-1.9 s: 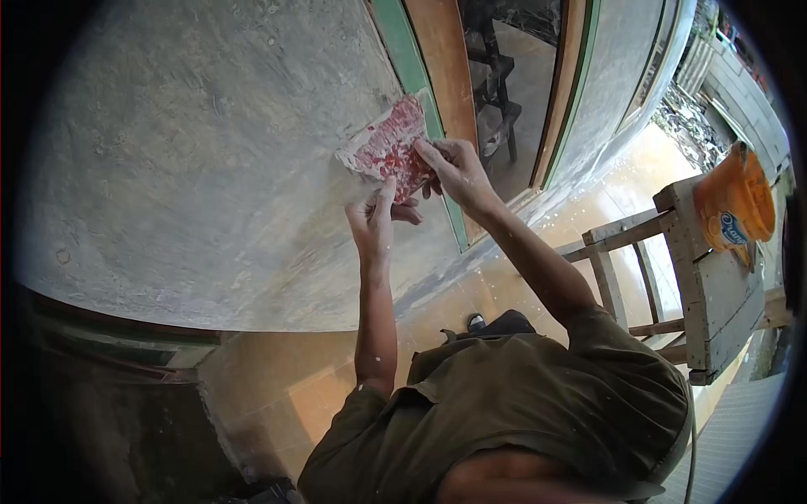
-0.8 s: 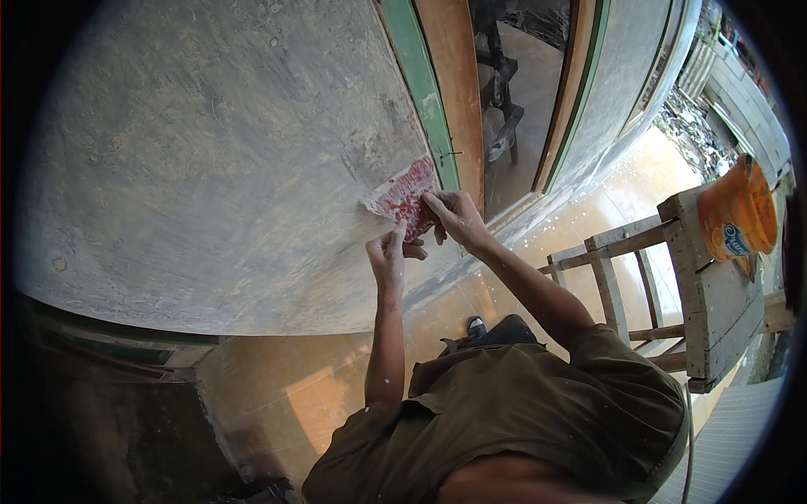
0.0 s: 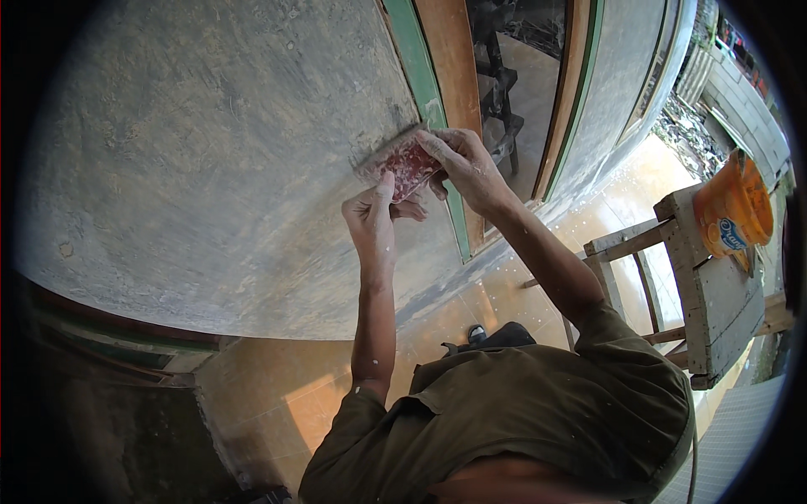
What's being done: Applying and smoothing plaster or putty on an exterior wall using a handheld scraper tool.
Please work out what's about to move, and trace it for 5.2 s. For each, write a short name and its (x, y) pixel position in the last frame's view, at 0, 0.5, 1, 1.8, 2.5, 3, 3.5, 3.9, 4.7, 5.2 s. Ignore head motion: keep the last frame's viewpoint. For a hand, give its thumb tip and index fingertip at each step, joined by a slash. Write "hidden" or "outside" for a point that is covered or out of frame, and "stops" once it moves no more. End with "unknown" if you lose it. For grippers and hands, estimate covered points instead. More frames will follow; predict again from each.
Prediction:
red plastic putty scraper: (401, 164) (422, 214) (415, 216) (434, 244) (383, 140) (423, 223) (357, 133) (430, 227) (460, 279) (515, 343)
left hand: (385, 176)/(408, 194) (420, 230)/(429, 238) (404, 222)/(417, 228) (428, 250)/(438, 264) (377, 178)/(401, 199) (416, 239)/(426, 254) (354, 170)/(371, 187) (424, 247)/(432, 257) (460, 312)/(465, 309) (513, 377)/(514, 368)
right hand: (421, 138)/(415, 164) (441, 210)/(443, 230) (430, 198)/(428, 220) (449, 234)/(450, 254) (426, 132)/(416, 160) (445, 215)/(450, 236) (391, 124)/(401, 156) (447, 224)/(451, 250) (478, 303)/(485, 315) (532, 366)/(534, 375)

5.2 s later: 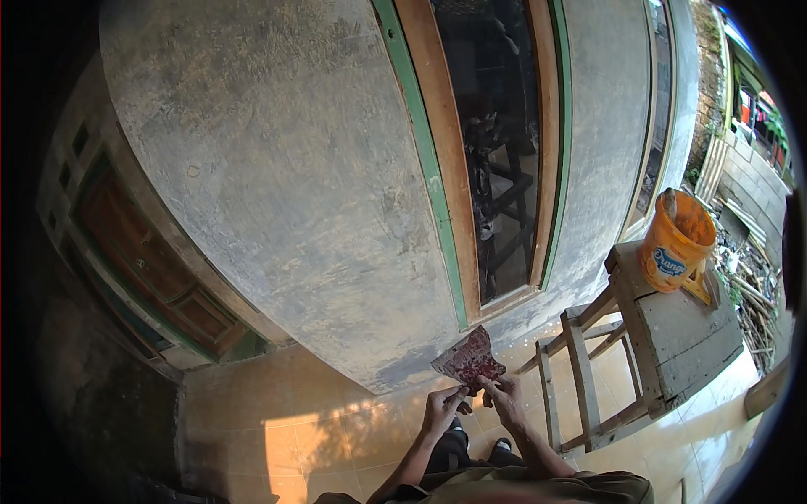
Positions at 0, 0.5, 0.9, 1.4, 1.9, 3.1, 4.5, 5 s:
red plastic putty scraper: (472, 359) (523, 369) (515, 377) (617, 376) (733, 209) hidden hidden hidden
left hand: (466, 390)/(470, 388) (502, 399)/(505, 395) (489, 405)/(494, 402) (529, 400)/(535, 398) (604, 322)/(610, 321) (659, 237)/(655, 203) (641, 233)/(648, 204) (665, 251)/(653, 205)
right hand: (482, 378)/(485, 390) (524, 393)/(520, 404) (512, 404)/(506, 408) (609, 410)/(598, 417) (752, 233)/(747, 223) (672, 236)/(655, 211) (665, 234)/(655, 198) (670, 239)/(658, 234)

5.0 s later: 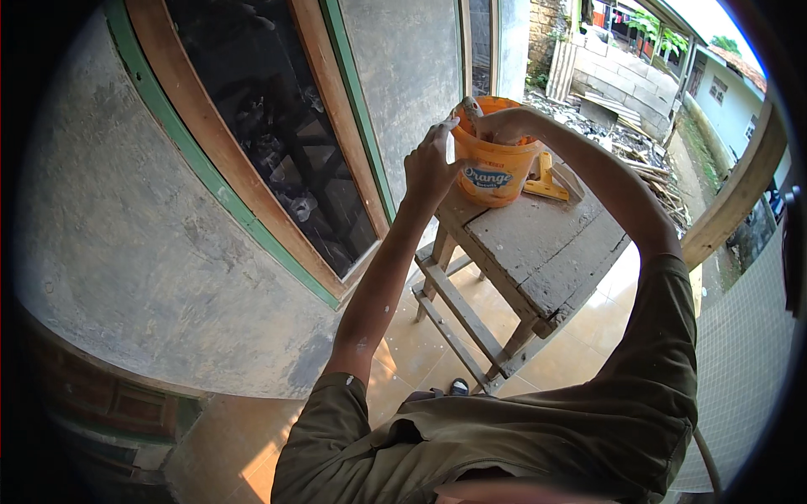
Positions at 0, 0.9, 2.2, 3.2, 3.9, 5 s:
red plastic putty scraper: hidden (521, 89) (586, 180) (430, 373) (313, 442) (190, 397)
orange plastic bucket: (493, 157) (493, 157) (495, 153) (353, 437) (292, 495) (212, 465)
left hand: (482, 165)/(452, 121) (475, 161)/(451, 118) (492, 141)/(477, 136) (321, 429)/(326, 440) (281, 497)/(282, 491) (197, 463)/(199, 458)
right hand: (496, 148)/(480, 148) (543, 84)/(545, 81) (611, 206)/(602, 207) (453, 393)/(448, 385) (333, 455)/(329, 457) (208, 411)/(205, 400)

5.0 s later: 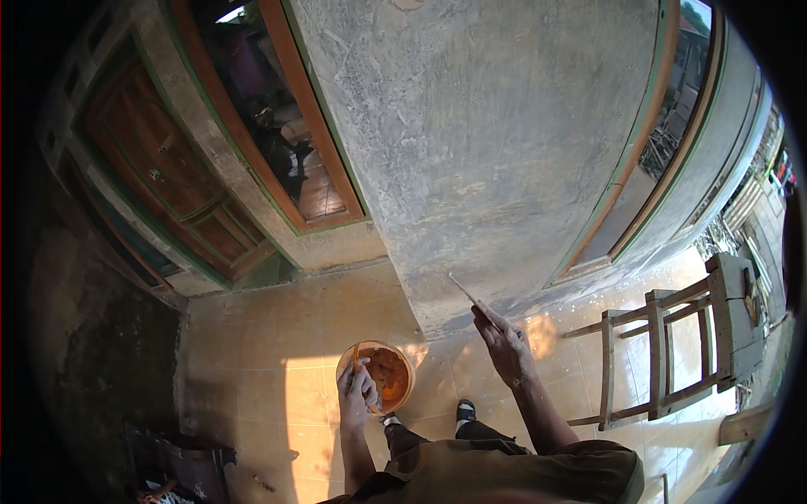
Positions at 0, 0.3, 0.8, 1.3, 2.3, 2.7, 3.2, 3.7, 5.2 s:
red plastic putty scraper: (469, 296) (440, 299) (462, 277) (355, 297) (266, 235) (270, 216) (291, 218) (317, 196) (388, 169)
orange plastic bucket: (377, 377) (353, 359) (324, 349) (290, 328) (230, 264) (238, 241) (248, 217) (270, 201) (322, 181)
left hand: (362, 369)/(369, 362) (341, 352)/(348, 348) (318, 340)/(326, 339) (282, 314)/(280, 325) (224, 256)/(219, 269) (236, 233)/(227, 243) (249, 210)/(239, 217) (268, 193)/(259, 200) (322, 171)/(310, 175)
right hand: (505, 327)/(486, 309) (467, 323)/(469, 310) (455, 313)/(490, 298) (359, 320)/(361, 312) (268, 246)/(270, 242) (269, 226)/(273, 224) (283, 229)/(290, 228) (306, 204)/(315, 201) (376, 175)/(375, 180)

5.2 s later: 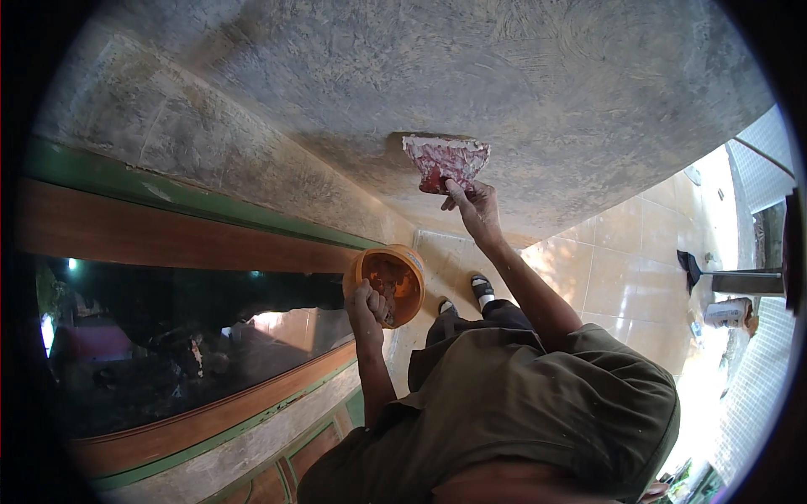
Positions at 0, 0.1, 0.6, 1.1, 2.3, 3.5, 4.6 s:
red plastic putty scraper: (445, 163) (443, 166) (436, 175) (431, 176) (418, 146) (430, 185) (436, 186)
orange plastic bucket: (385, 285) (384, 285) hidden hidden (367, 286) (379, 283) (375, 292)
right hand: (447, 184)/(443, 193) (446, 185)/(441, 194) (441, 189)/(439, 200) (436, 194)/(440, 211) (431, 151)/(416, 163) (430, 194)/(425, 206) (447, 186)/(433, 194)

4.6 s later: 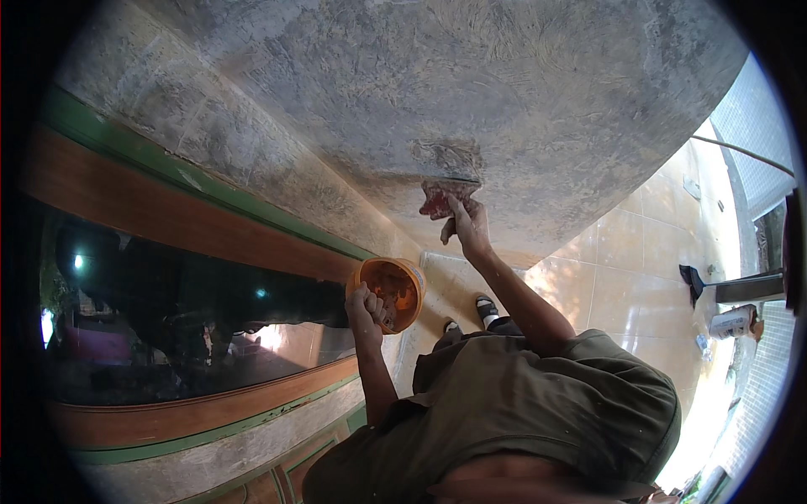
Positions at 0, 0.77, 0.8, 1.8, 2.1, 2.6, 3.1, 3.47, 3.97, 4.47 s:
red plastic putty scraper: (445, 197) (440, 202) (440, 201) (474, 226) (480, 232) (489, 205) (494, 168) (489, 174) (483, 183) (485, 163)
orange plastic bucket: (386, 295) (391, 289) (391, 290) (404, 282) (408, 279) (400, 282) (401, 279) (398, 277) (390, 278) (398, 274)
right hand: (455, 196)/(442, 204) (452, 214)/(445, 224) (455, 212)/(444, 222) (492, 234)/(484, 211) (504, 234)/(497, 212) (506, 228)/(503, 224) (489, 184)/(487, 180) (486, 183)/(483, 184) (493, 173)/(478, 178) (489, 177)/(477, 181)

